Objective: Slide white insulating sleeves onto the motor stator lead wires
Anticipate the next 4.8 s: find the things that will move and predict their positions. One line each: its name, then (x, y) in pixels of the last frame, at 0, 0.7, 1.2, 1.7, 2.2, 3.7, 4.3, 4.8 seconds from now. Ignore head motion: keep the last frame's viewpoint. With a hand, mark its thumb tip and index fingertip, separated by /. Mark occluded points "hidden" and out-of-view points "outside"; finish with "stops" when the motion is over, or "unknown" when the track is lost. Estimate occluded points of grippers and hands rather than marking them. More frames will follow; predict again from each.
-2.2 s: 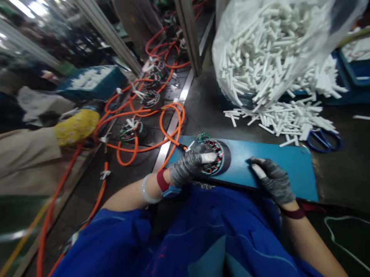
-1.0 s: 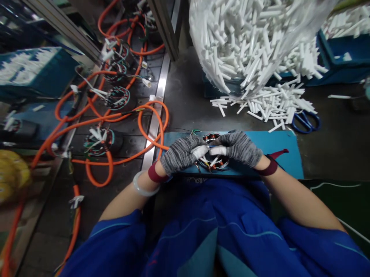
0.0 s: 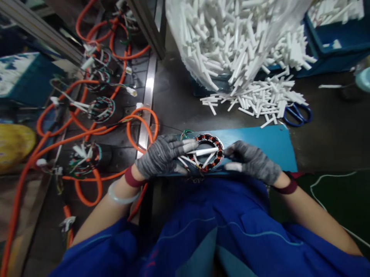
motor stator with orange cable: (207, 152) (195, 148) stops
white insulating sleeve: hidden hidden (225, 147) (209, 154) (203, 153) (219, 141) stops
white insulating sleeve: hidden hidden hidden hidden hidden (237, 153) (221, 160) (216, 160)
left hand: (194, 170)/(200, 144) (195, 168)/(192, 137) (188, 165)/(193, 150) (190, 165)/(195, 152) (193, 163)/(198, 148) (201, 162)/(206, 153) (202, 164)/(206, 155) (199, 166)/(200, 152)
right hand: (222, 163)/(224, 153) (241, 119)/(244, 118) (225, 150)/(219, 143) (215, 151)/(216, 155) (211, 146)/(211, 161) (231, 156)/(228, 150) (216, 159)/(210, 160) (228, 145)/(219, 158)

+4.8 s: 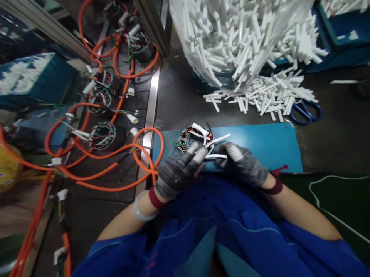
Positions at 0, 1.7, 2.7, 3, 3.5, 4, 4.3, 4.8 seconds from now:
motor stator with orange cable: (195, 142) outside outside outside outside outside outside hidden
motor stator with orange cable: (105, 135) (105, 135) (116, 147) (119, 150) (209, 151) (206, 152) (204, 154) (202, 156)
left hand: (199, 162)/(201, 148) (137, 184)/(139, 171) unknown
right hand: (228, 141)/(219, 155) (246, 147)/(245, 147) (243, 148)/(241, 147) (244, 147)/(241, 146) (229, 156)/(228, 148) (213, 149)/(210, 143) (216, 155)/(212, 146) (205, 154)/(201, 150)

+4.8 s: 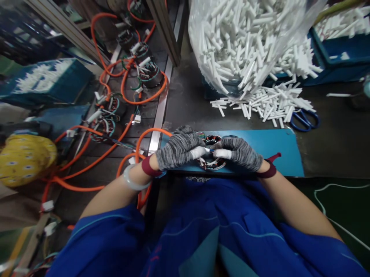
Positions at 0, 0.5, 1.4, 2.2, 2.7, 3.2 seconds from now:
motor stator with orange cable: (212, 152) (212, 153) (207, 145) (208, 143) stops
left hand: (200, 151)/(205, 151) (213, 155)/(210, 150) (218, 157)/(216, 129) (207, 157)/(208, 144) (200, 155)/(211, 150) (197, 155)/(211, 150)
right hand: (213, 152)/(209, 150) (214, 158)/(217, 151) (260, 124)/(263, 117) (261, 117)/(261, 114) (258, 119)/(258, 118) (233, 135)/(225, 134)

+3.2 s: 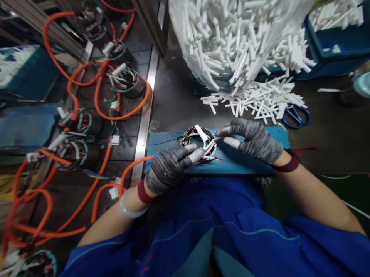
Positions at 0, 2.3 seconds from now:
left hand: (187, 158)/(202, 152) (199, 163)/(206, 154)
right hand: (225, 137)/(216, 135) (243, 143)/(243, 137)

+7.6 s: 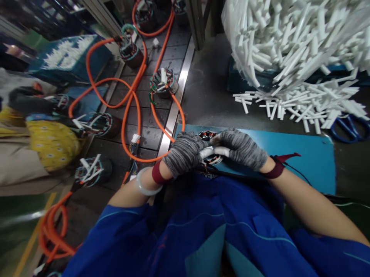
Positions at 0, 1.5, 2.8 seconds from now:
motor stator with orange cable: (209, 148) (213, 141) (212, 141)
white insulating sleeve: hidden (274, 126) (214, 156)
right hand: (214, 148)/(211, 143) (278, 132)/(275, 125) (213, 161)/(207, 166)

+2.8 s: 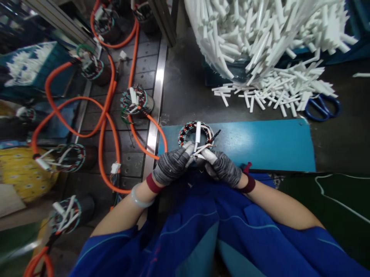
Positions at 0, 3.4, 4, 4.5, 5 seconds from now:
motor stator with orange cable: (196, 140) hidden (79, 187) stops
motor stator with orange cable: (136, 103) (136, 103) (116, 133) (170, 143) (206, 142)
right hand: (198, 160)/(194, 166) (242, 140)/(239, 141) (242, 141)/(239, 142) (241, 139)/(237, 141) (230, 146)/(223, 138)

